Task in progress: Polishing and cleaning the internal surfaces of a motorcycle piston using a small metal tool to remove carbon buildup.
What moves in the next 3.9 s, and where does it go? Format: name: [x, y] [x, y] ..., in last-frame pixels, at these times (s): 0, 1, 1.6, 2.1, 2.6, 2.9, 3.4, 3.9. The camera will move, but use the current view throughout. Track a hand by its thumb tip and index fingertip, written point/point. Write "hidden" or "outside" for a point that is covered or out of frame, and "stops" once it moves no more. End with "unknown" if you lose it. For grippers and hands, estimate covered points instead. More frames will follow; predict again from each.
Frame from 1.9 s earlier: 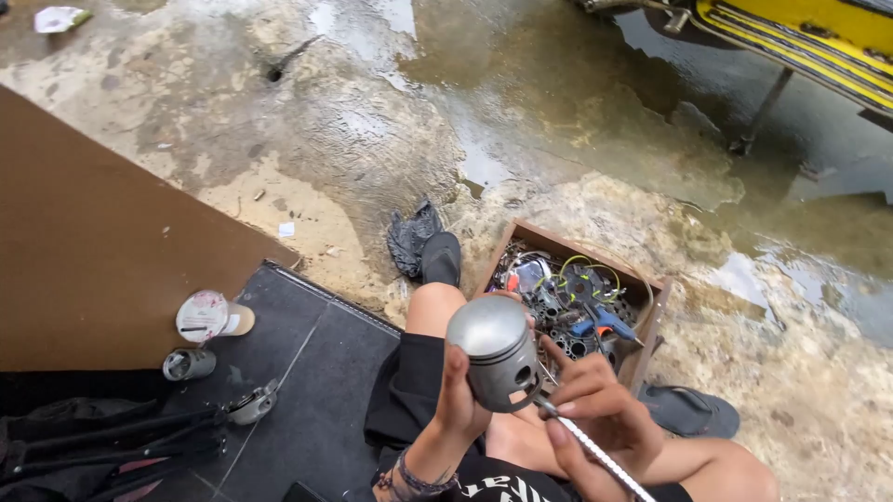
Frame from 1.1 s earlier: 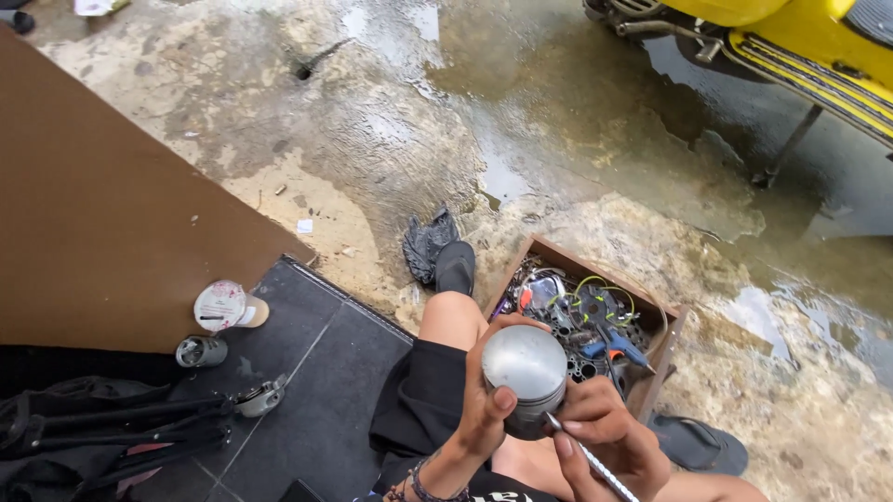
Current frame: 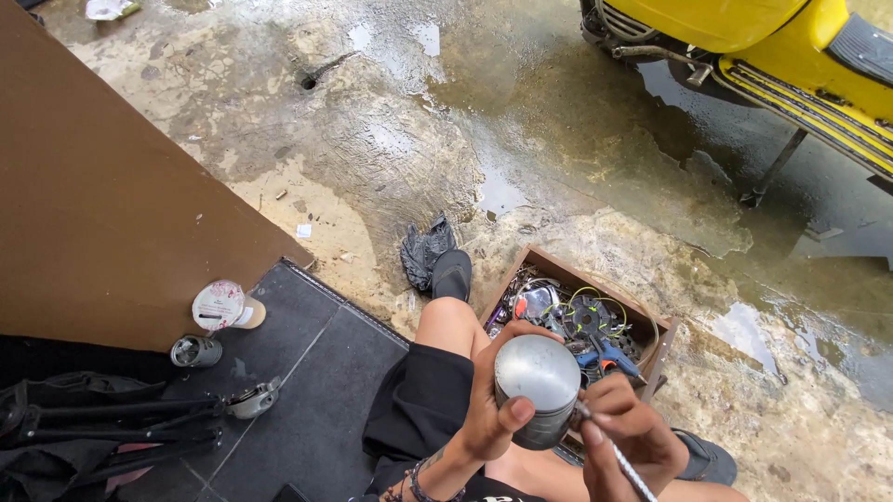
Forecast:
thin ribbed metal scraping tool: [624, 463] [609, 462] [606, 463] [617, 457] [619, 464] [610, 466] [603, 468] [627, 461]
right hand: [590, 426]/[596, 422] [579, 429]/[585, 438] [577, 438]/[583, 442] [591, 422]/[598, 426] [590, 440]/[600, 439] [576, 442]/[591, 450] [572, 455]/[585, 456] [595, 429]/[593, 425]

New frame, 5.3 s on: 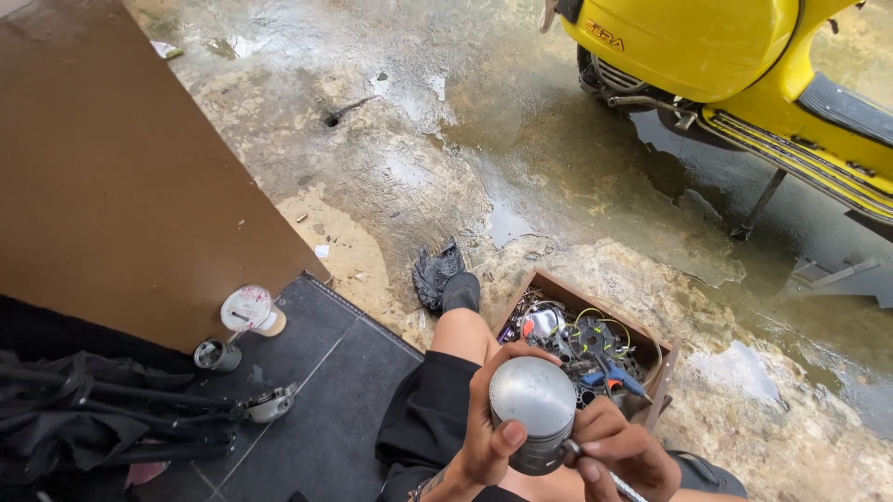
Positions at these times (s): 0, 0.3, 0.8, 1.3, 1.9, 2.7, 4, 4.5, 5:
silver motorcycle piston: [533, 413] [511, 488] [440, 474] [444, 404] [566, 403] [561, 411] [554, 412] stops
thin ribbed metal scraping tool: [625, 487] outside outside [585, 431] [683, 449] [681, 443] [670, 455] [669, 458] [677, 444]
left hand: [520, 422]/[549, 362] [496, 501]/[535, 426] [408, 495]/[469, 410] [441, 442]/[437, 338] [562, 408]/[553, 348] [580, 443]/[544, 365] [574, 451]/[538, 366] [581, 444]/[539, 365] [580, 444]/[538, 360]
right hand: [587, 459]/[589, 449] outside outside [492, 418]/[507, 417] [612, 420]/[617, 420] [617, 438]/[619, 439] [601, 445]/[604, 447] [595, 449]/[602, 448] [612, 433]/[618, 437]

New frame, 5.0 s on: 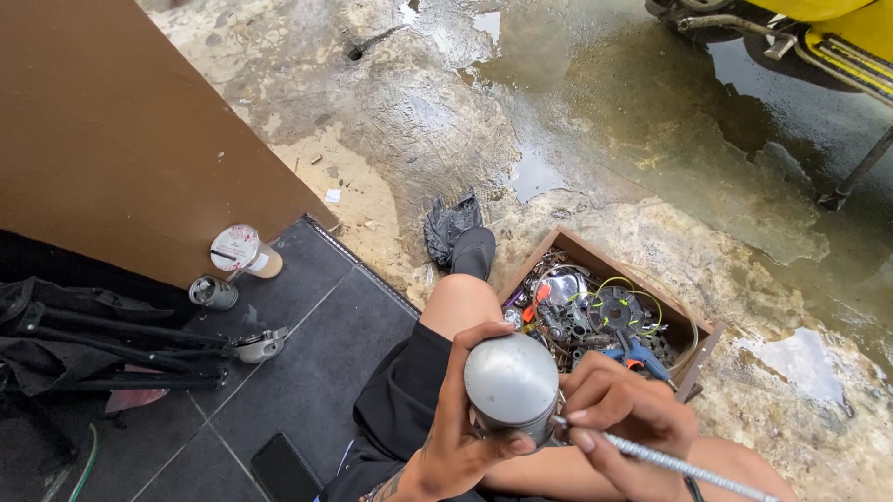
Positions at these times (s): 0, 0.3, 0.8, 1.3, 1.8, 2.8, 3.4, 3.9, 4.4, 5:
silver motorcycle piston: [512, 388] [509, 391] [510, 390] [510, 392] [517, 395] [538, 405] stops
thin ribbed metal scraping tool: [664, 460] [663, 465] [663, 458] [655, 474] [674, 466] [703, 461] [700, 479] stops
left hand: [525, 441]/[506, 329] [523, 439]/[503, 331] [525, 441]/[504, 331] [530, 450]/[500, 336] [532, 452]/[508, 335] [561, 460]/[515, 340] [561, 468]/[516, 344] [562, 465]/[515, 343] stops
right hand: [576, 433]/[588, 437] [571, 437]/[576, 434] [571, 432]/[576, 436] [560, 449]/[570, 446] [584, 434]/[588, 435] [624, 427]/[617, 428] [610, 456]/[610, 453] [608, 452]/[609, 449] [604, 461]/[606, 458] [597, 460]/[602, 458]

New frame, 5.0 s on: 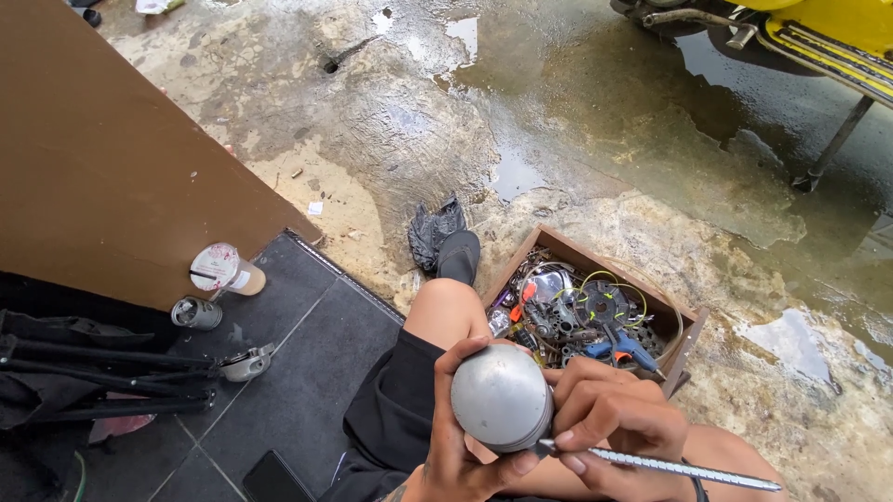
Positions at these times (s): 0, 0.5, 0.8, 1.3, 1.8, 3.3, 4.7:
silver motorcycle piston: [502, 399] [505, 399] [503, 401] [495, 402] [491, 397] [488, 397] [483, 384]
thin ribbed metal scraping tool: [660, 464] [664, 463] [665, 469] [651, 465] [643, 462] [649, 449] [638, 465]
left hand: [526, 454]/[482, 342] [531, 457]/[488, 336] [525, 459]/[486, 337] [512, 455]/[476, 335] [511, 451]/[473, 333] [511, 447]/[476, 339] [496, 438]/[463, 323]
right hand: [564, 452]/[570, 450] [570, 454]/[573, 448] [570, 460]/[575, 456] [557, 443]/[562, 442] [557, 429]/[560, 426] [556, 427]/[557, 422] [535, 434]/[563, 444]

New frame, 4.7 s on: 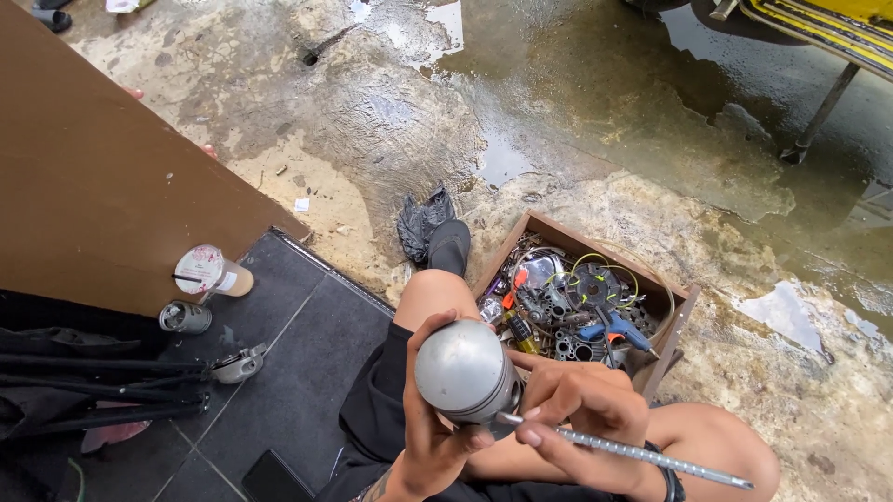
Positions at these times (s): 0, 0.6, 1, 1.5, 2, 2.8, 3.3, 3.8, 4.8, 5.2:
silver motorcycle piston: [467, 376] [464, 375] [467, 380] [467, 377] [463, 390] [463, 384] [465, 385] [458, 406] [469, 421] [463, 424]
thin ribbed metal scraping tool: [625, 450] [618, 453] [627, 444] [620, 447] [630, 426] [627, 426] [651, 423] [609, 458] [612, 457] [620, 463]
left hand: [481, 431]/[447, 315] [478, 432]/[445, 317] [481, 432]/[448, 319] [486, 431]/[449, 321] [498, 443]/[454, 331] [502, 438]/[452, 326] [449, 396]/[472, 317] [424, 373]/[476, 317] [441, 393]/[490, 343] [428, 394]/[484, 343]
right hand: [521, 425]/[550, 432] [516, 432]/[536, 433] [529, 413]/[547, 422] [524, 427]/[540, 431] [533, 397]/[554, 409] [530, 398]/[554, 413] [555, 373]/[572, 366] [507, 426]/[522, 426] [516, 429]/[539, 438] [516, 434]/[536, 447]

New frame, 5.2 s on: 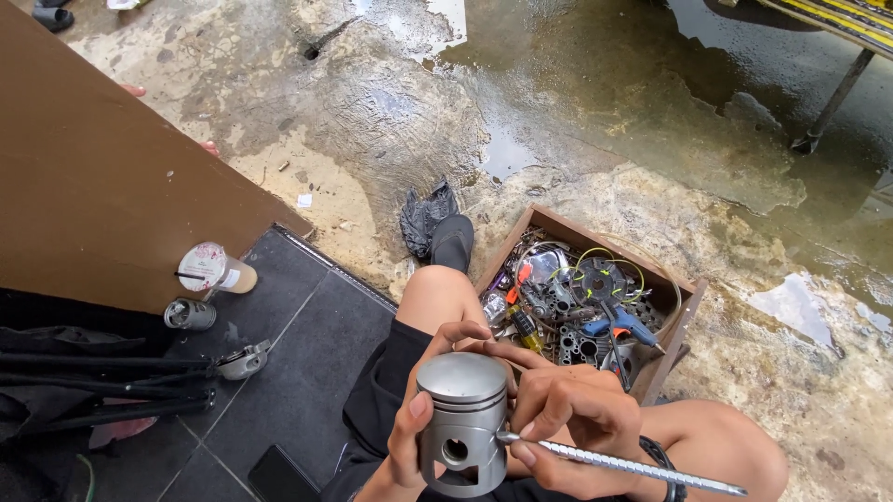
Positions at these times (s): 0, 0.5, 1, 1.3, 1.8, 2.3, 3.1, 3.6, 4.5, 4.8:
silver motorcycle piston: [463, 423] [470, 422] [472, 423] [469, 426] [456, 413] [452, 412] [456, 418] [452, 416] [442, 429] [446, 432]
thin ribbed metal scraping tool: [622, 464] [625, 462] [617, 459] [632, 467] [621, 467] [617, 474] [621, 472] [616, 470] [570, 492] [579, 488]
left hand: [427, 393]/[485, 341] [437, 395]/[489, 340] [443, 400]/[489, 342] [435, 400]/[489, 340] [442, 434]/[458, 334] [440, 435]/[459, 336] [443, 446]/[460, 342] [437, 442]/[455, 342] [396, 446]/[458, 354] [408, 449]/[471, 358]
right hand: [516, 434]/[537, 447] [517, 432]/[541, 445] [516, 434]/[540, 444] [521, 439]/[549, 448] [514, 435]/[538, 447] [509, 454]/[535, 455] [512, 449]/[542, 452] [505, 447]/[535, 450] [493, 477]/[520, 474] [494, 472]/[521, 473]

